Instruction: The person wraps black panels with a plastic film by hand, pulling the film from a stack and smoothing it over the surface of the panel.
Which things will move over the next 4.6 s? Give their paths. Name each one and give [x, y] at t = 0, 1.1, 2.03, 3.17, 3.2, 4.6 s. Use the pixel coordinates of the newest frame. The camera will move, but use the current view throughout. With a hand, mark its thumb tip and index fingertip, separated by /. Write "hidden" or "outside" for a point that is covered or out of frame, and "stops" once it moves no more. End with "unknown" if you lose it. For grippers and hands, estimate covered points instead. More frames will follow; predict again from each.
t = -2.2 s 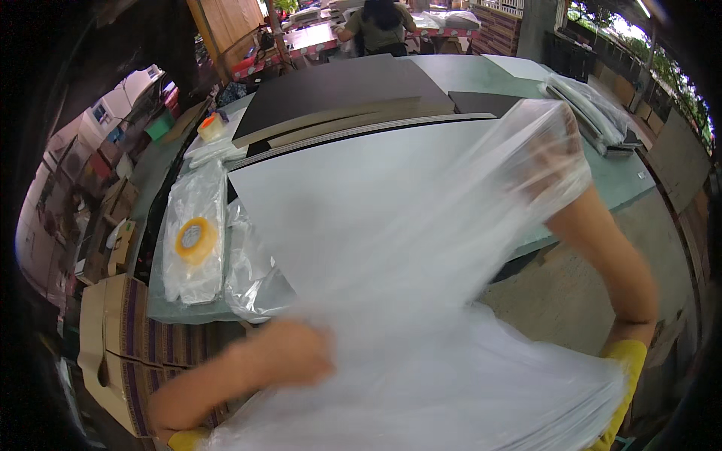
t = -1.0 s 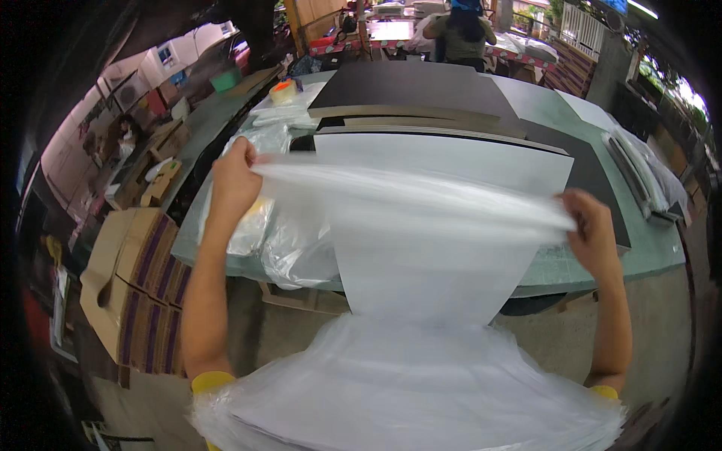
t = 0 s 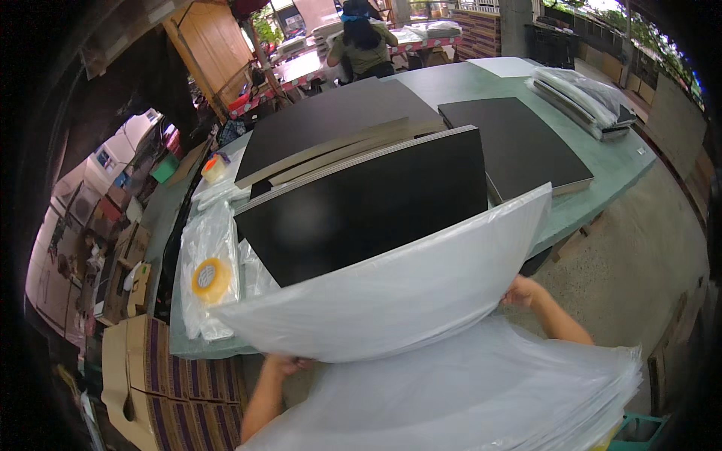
clear plastic bag: [395, 295] [470, 398] [402, 393] [448, 402] stops
black and white panel: [395, 295] [470, 397] [421, 394] [453, 401] stops
clear plastic bag: hidden hidden hidden [254, 283] [254, 283] [246, 266]
left hand: [312, 341]/[319, 337] [375, 361]/[374, 355] [369, 359]/[368, 355] [239, 252]/[244, 250] [241, 251]/[246, 251] [234, 220]/[231, 210]
right hand: [502, 289]/[492, 281] [443, 329]/[430, 308] [496, 371]/[506, 399] [399, 378]/[391, 367] [398, 378]/[390, 367] [411, 371]/[402, 362]

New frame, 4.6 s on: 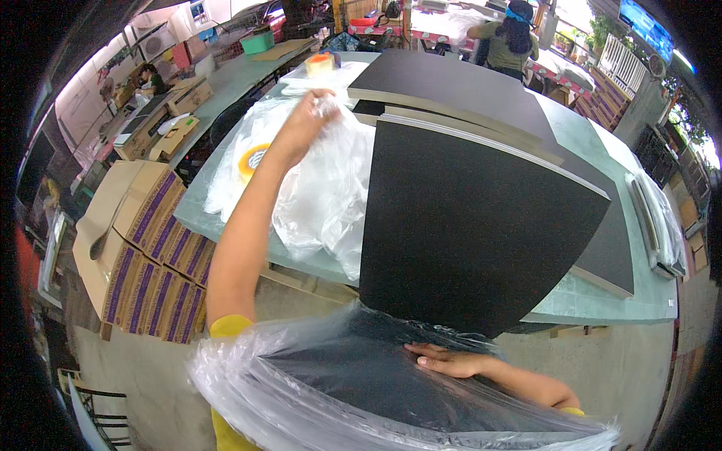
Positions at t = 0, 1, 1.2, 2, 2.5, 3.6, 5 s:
clear plastic bag: [322, 175] [446, 316] [443, 283] [451, 265] [434, 267] [429, 259] [464, 338]
left hand: [337, 122]/[338, 110] [417, 299]/[406, 293] [378, 236]/[376, 227] [369, 218]/[365, 236] [375, 223]/[362, 222] [455, 301]/[428, 299] [469, 316]/[453, 318]
right hand: [422, 364]/[410, 348] [470, 307]/[464, 285] [517, 315]/[512, 304] [516, 264]/[502, 263] [487, 288]/[480, 288] [489, 281]/[477, 276] [472, 298]/[464, 312]

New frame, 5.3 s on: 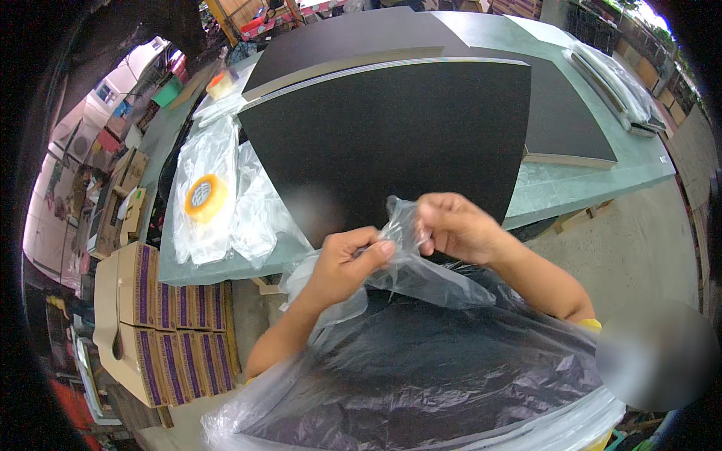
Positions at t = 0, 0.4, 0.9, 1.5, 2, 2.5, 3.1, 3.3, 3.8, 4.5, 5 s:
clear plastic bag: [404, 259] [336, 221] [400, 247] [440, 221] [444, 164] [424, 203] [360, 98] [357, 133] [377, 193] [429, 254] [427, 338]
black and white panel: [395, 152] [395, 152] [395, 152] [395, 152] [395, 152] [395, 152] [383, 174] [375, 194] [375, 262] [421, 258] [431, 373]
clear plastic bag: hidden hidden hidden hidden [252, 240] [231, 276] stops
left hand: [388, 248]/[387, 261] [278, 229]/[272, 207] [374, 250]/[389, 248] [348, 289]/[340, 282] [355, 301]/[354, 286] [294, 294]/[289, 295] [245, 140]/[253, 97] [239, 176]/[239, 126] [222, 231]/[219, 196] [328, 284]/[331, 272] [311, 285]/[309, 279]
right hand: [431, 199]/[428, 219] [454, 227]/[447, 233] [426, 259]/[416, 265] [498, 218]/[486, 204] [526, 137]/[523, 113] [552, 123]/[550, 101] [558, 102]/[533, 64] [577, 128]/[553, 81] [620, 179]/[620, 163] [493, 263]/[492, 261] [545, 242]/[537, 241]

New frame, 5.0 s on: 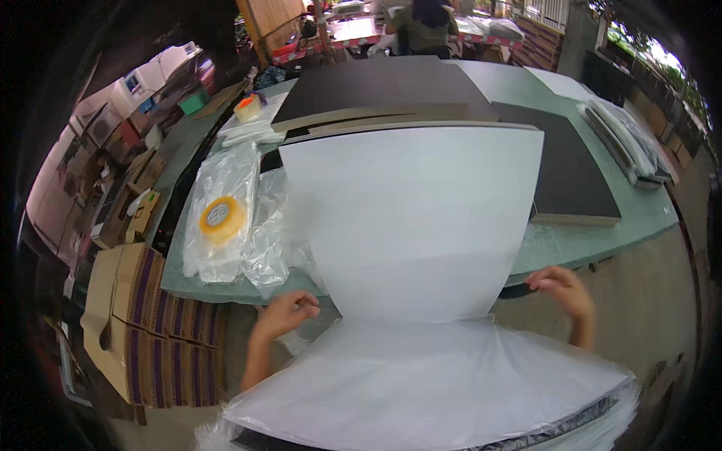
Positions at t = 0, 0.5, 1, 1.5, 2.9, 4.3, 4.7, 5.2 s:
clear plastic bag: [423, 383] [421, 392] [425, 413] stops
clear plastic bag: [262, 306] [262, 306] [408, 311] [409, 304] [399, 307] [418, 299] [405, 297] [477, 292]
left hand: [319, 320]/[317, 314] [363, 327]/[362, 322] [401, 283]/[396, 275] [373, 260]/[363, 269] [351, 268]/[348, 270] [388, 277]/[390, 279] [369, 267]/[379, 271] [353, 355]/[360, 342]
right hand: [547, 301]/[539, 300] [468, 339]/[467, 328] [416, 297]/[412, 284] [437, 290]/[443, 254] [450, 279]/[446, 282] [442, 296]/[438, 300] [426, 327]/[418, 341] [516, 284]/[510, 278]

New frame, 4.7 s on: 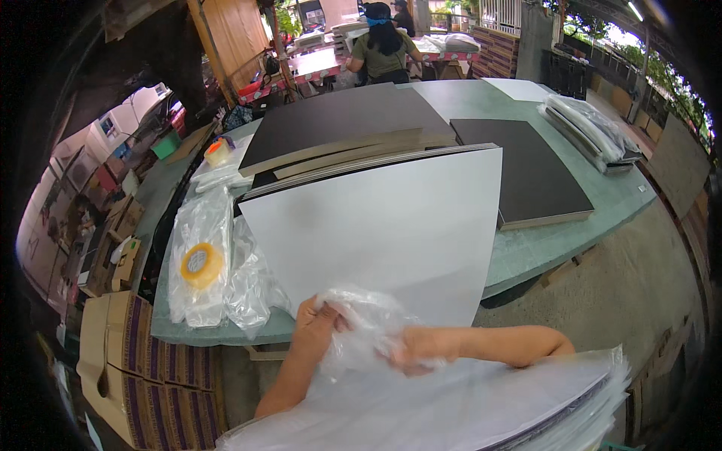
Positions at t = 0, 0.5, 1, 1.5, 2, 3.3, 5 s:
clear plastic bag: [367, 329] [432, 317] [470, 290] [439, 300] [365, 226] [433, 409] [364, 413]
black and white panel: [381, 242] [381, 242] [381, 242] [381, 242] [378, 257] [432, 409] [368, 411]
left hand: [338, 302]/[349, 305] [335, 385]/[339, 373] [351, 392]/[360, 382] [308, 374]/[302, 365] [234, 249]/[247, 193] [327, 410]/[351, 403] [292, 291]/[292, 286]
right hand: [399, 351]/[395, 364] [485, 297]/[478, 292] [507, 224]/[505, 211] [557, 163]/[556, 141] [536, 189]/[507, 148] [484, 374]/[461, 377] [406, 410]/[378, 395]

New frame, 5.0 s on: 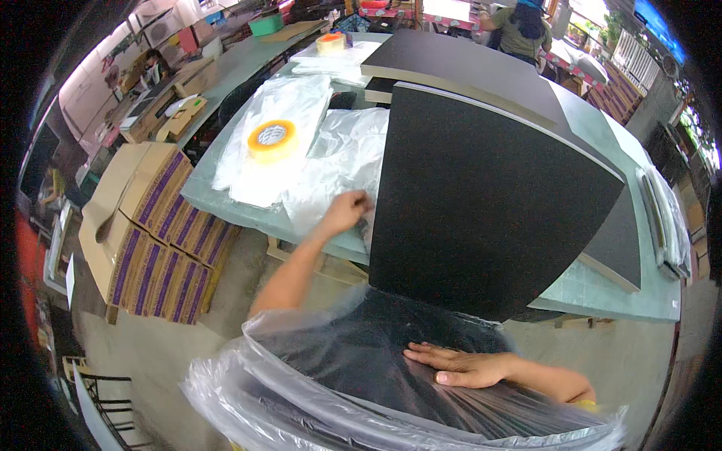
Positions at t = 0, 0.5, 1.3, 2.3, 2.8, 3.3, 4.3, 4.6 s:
clear plastic bag: [338, 175] [348, 177] [338, 158] [393, 260] [488, 274] [495, 239] [428, 248] [420, 230]
left hand: [365, 205]/[366, 201] [347, 172]/[346, 169] [335, 84]/[345, 72] [457, 299]/[463, 282] [447, 275]/[467, 262] [361, 154]/[372, 155] [427, 230]/[432, 207] [492, 285]/[486, 208]

